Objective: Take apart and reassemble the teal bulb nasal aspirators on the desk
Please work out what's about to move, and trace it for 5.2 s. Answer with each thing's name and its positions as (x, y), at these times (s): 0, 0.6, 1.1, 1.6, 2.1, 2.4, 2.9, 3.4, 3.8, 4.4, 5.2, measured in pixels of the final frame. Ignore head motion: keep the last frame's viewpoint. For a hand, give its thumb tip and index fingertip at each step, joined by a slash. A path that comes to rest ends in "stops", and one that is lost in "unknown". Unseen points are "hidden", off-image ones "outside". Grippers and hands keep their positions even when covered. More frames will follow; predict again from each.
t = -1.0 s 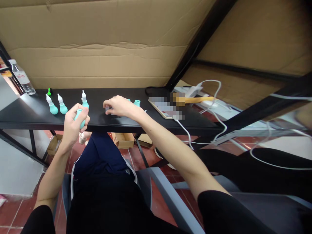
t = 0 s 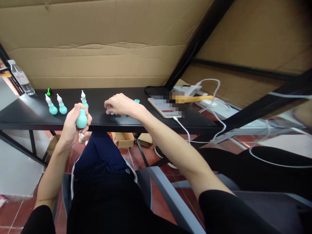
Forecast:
teal aspirator bulb: (82, 119) (86, 117) (99, 93) (109, 105) stops
teal aspirator bulb: (85, 105) (85, 105) (85, 105) (85, 105) (85, 105) (85, 105) (85, 107) (97, 129) (87, 120) (89, 119) (89, 119)
clear plastic collar: (84, 99) (84, 99) (84, 99) (84, 99) (84, 99) (84, 99) (84, 101) (107, 128) (96, 116) stops
white nozzle tip: (83, 94) (83, 94) (83, 94) (83, 94) (83, 94) (83, 94) (84, 96) (112, 124) (132, 103) (126, 110) (125, 111)
left hand: (80, 99)/(85, 115) (80, 104)/(78, 105) (84, 107)/(76, 101) (89, 110)/(79, 102) (88, 111)/(79, 103) (89, 112)/(82, 105) (88, 115)/(82, 113) (104, 126)/(104, 128) (95, 119)/(98, 115) stops
right hand: (109, 111)/(106, 110) (83, 109)/(83, 109) (99, 92)/(98, 89) (107, 104)/(108, 102) (109, 104)/(109, 102) (104, 101)/(105, 99) (85, 98)/(82, 101) (111, 122)/(114, 123) (130, 103)/(130, 104) (125, 111)/(123, 109) (124, 112)/(123, 111)

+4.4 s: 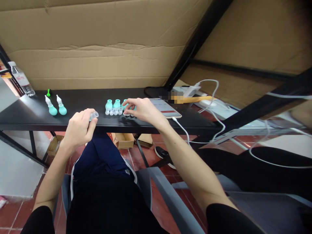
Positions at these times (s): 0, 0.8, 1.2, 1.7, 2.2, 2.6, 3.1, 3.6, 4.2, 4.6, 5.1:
teal aspirator bulb: (88, 120) (88, 120) (88, 120) (88, 120) (89, 120) (99, 129) (88, 130) (78, 124) stops
clear plastic collar: (95, 115) (94, 115) (94, 115) (94, 115) (95, 116) (107, 126) (108, 124) (101, 107) (102, 110) stops
left hand: (94, 119)/(96, 115) (94, 118)/(95, 116) (94, 118)/(95, 116) (93, 118)/(95, 116) (94, 119)/(95, 116) (104, 129)/(110, 115) (98, 137)/(96, 118) (86, 126)/(85, 109) (89, 124)/(86, 108) (90, 124)/(88, 109) (90, 122)/(89, 108)
right hand: (125, 112)/(122, 110) (124, 113)/(122, 112) (124, 112)/(123, 111) (125, 112)/(123, 111) (123, 110)/(123, 109) (100, 130)/(104, 131) (110, 118)/(106, 123) (100, 110)/(96, 109) (101, 113)/(101, 111) stops

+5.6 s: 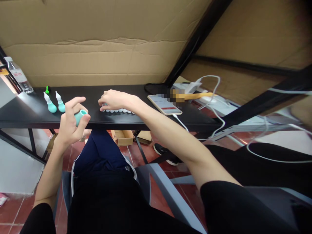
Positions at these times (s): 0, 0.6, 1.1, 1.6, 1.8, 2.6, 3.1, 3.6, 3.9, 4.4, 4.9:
teal aspirator bulb: (80, 116) (82, 111) (100, 100) stops
teal aspirator bulb: (61, 107) (61, 107) (61, 107) (61, 106) (61, 106) (91, 123) (96, 127) (85, 117) (87, 117) (86, 117) (101, 126)
clear plastic collar: (59, 101) (59, 101) (59, 101) (59, 101) (59, 100) (98, 120) (103, 124) (87, 111) (90, 112) (90, 112) (108, 124)
white nozzle tip: (58, 96) (58, 96) (58, 96) (58, 96) (57, 95) (103, 118) (132, 112) (147, 108) (148, 108) stops
left hand: (88, 116)/(85, 98) (95, 117)/(70, 92) (75, 105)/(57, 90) (67, 105)/(54, 95) (66, 104)/(55, 97) (94, 125)/(98, 120) (104, 128)/(99, 124) (88, 113)/(88, 111) (92, 114)/(90, 111) (91, 114)/(89, 111) (109, 125)/(105, 121)
right hand: (101, 110)/(102, 108) (81, 107)/(81, 104) (99, 97)/(97, 96) (102, 100)/(100, 99) (102, 100)/(100, 98) (101, 116)/(101, 120) (126, 111)/(129, 114) (148, 109)/(143, 108) (149, 109)/(144, 105) (150, 110)/(146, 105) (116, 124)/(115, 126)

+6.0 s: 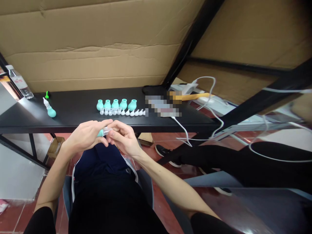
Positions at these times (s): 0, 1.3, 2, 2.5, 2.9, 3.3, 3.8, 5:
teal aspirator bulb: (100, 133) (67, 115) (71, 113) (74, 112) (77, 111) (92, 107) (94, 107) (91, 106)
clear plastic collar: (106, 131) (97, 110) stops
teal aspirator bulb: (51, 112) (51, 112) (51, 112) (51, 112) (51, 112) (51, 112) (53, 112) (74, 123)
clear plastic collar: (48, 106) (48, 106) (48, 106) (48, 106) (48, 106) (48, 106) (51, 107) (85, 118)
white nozzle tip: (45, 101) (45, 101) (45, 101) (45, 101) (45, 101) (45, 101) (49, 103) (90, 114)
left hand: (110, 143)/(111, 122) (67, 106)/(68, 108) (80, 110)/(73, 107) (81, 112)/(71, 104) (84, 113)/(68, 101) (55, 107)/(45, 102) (54, 112)/(50, 110) (87, 123)/(85, 119)
right hand: (107, 132)/(106, 134) (101, 109)/(95, 111) (102, 109)/(97, 112) (90, 103)/(85, 106) (75, 107)/(73, 109) (91, 102)/(88, 103) (93, 102)/(89, 103) (88, 112)/(89, 115)

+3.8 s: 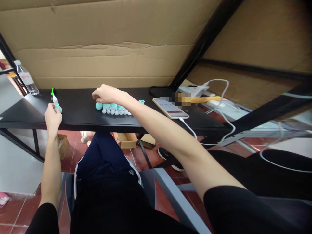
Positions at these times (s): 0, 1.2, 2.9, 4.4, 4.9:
teal aspirator bulb: (58, 109) (82, 120) (70, 117) (75, 113) (67, 110)
clear plastic collar: (56, 103) (93, 115) (80, 110) (91, 108) (97, 109)
white nozzle tip: (55, 99) (100, 111) (157, 112) hidden hidden
left hand: (59, 108)/(55, 107) (96, 121)/(92, 116) (80, 114)/(76, 110) (83, 116)/(78, 108) (64, 100)/(66, 102)
right hand: (99, 100)/(95, 101) (98, 110)/(98, 113) (159, 112)/(154, 112) (87, 107)/(90, 107) (98, 111)/(95, 110)

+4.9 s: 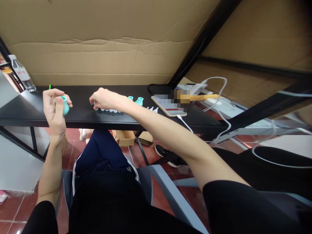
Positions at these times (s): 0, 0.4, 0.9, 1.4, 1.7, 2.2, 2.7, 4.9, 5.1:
teal aspirator bulb: (64, 106) (65, 106) (65, 106) (65, 105) (65, 105) (65, 105) (65, 105) (96, 128) (102, 142)
left hand: (61, 96)/(64, 98) (63, 96)/(64, 98) (63, 97)/(65, 97) (64, 96)/(63, 96) (64, 96)/(63, 96) (63, 96)/(63, 96) (63, 96)/(63, 96) (104, 139)/(104, 120) (109, 153)/(117, 138)

